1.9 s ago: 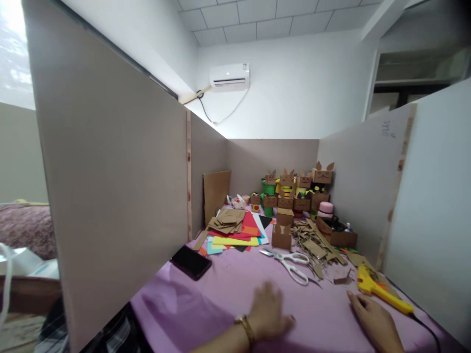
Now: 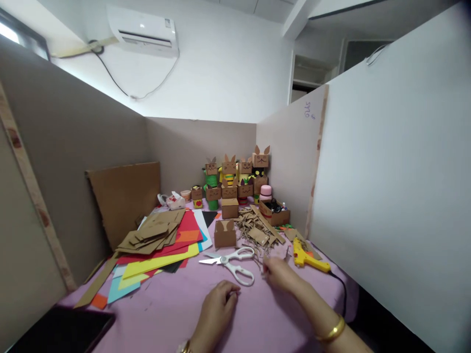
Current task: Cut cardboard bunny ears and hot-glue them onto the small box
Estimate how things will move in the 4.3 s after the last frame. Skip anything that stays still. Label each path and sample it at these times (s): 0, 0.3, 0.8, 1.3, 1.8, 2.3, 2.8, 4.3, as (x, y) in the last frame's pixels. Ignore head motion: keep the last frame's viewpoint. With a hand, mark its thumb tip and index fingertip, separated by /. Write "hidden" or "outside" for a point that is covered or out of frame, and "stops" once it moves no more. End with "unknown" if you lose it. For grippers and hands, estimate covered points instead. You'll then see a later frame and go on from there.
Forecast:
white-handled scissors: (230, 263) (229, 262) (230, 249) (247, 253) (216, 267) (221, 269) (223, 266) (235, 259)
left hand: (235, 294)/(242, 295) (237, 297)/(245, 302) (236, 296)/(243, 301) (237, 293)/(239, 283) (221, 281)/(220, 278) (221, 284)/(221, 282) (222, 283)/(226, 275) (229, 268)/(238, 268)
right hand: (263, 267)/(266, 266) (241, 265)/(242, 252) (242, 263)/(242, 248) (244, 261)/(246, 259) (228, 288)/(224, 271) (230, 282)/(227, 269) (225, 286)/(228, 280) (236, 274)/(235, 266)

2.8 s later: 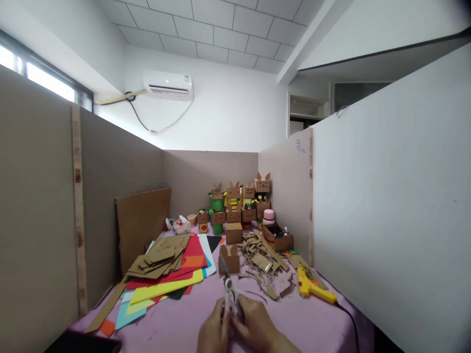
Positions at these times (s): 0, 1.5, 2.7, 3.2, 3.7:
white-handled scissors: (229, 292) (239, 285) (221, 272) (227, 270) (299, 226)
left hand: (228, 309)/(232, 301) (234, 294)/(243, 294) (219, 287)/(223, 283) (222, 286)/(224, 279) (226, 288)/(230, 282)
right hand: (231, 314)/(233, 308) (241, 302)/(240, 293) (230, 305)/(225, 294) (235, 293)/(236, 295) (300, 224)/(299, 229)

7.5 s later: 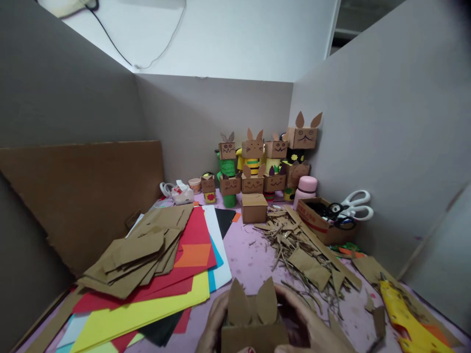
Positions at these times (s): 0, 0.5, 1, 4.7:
small cardboard box with bunny ears: (254, 324) (260, 331) (259, 326) (255, 315)
right hand: outside/(258, 283) outside/(259, 304) outside/(270, 285) (282, 307)/(269, 275)

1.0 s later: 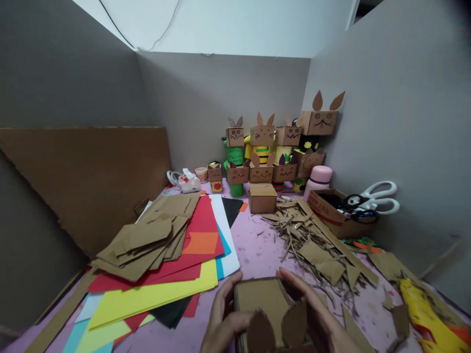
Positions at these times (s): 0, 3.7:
small cardboard box with bunny ears: (269, 318) (263, 303)
left hand: (246, 316)/(241, 276) (248, 330)/(238, 270)
right hand: outside/(279, 276) (293, 299)/(277, 265)

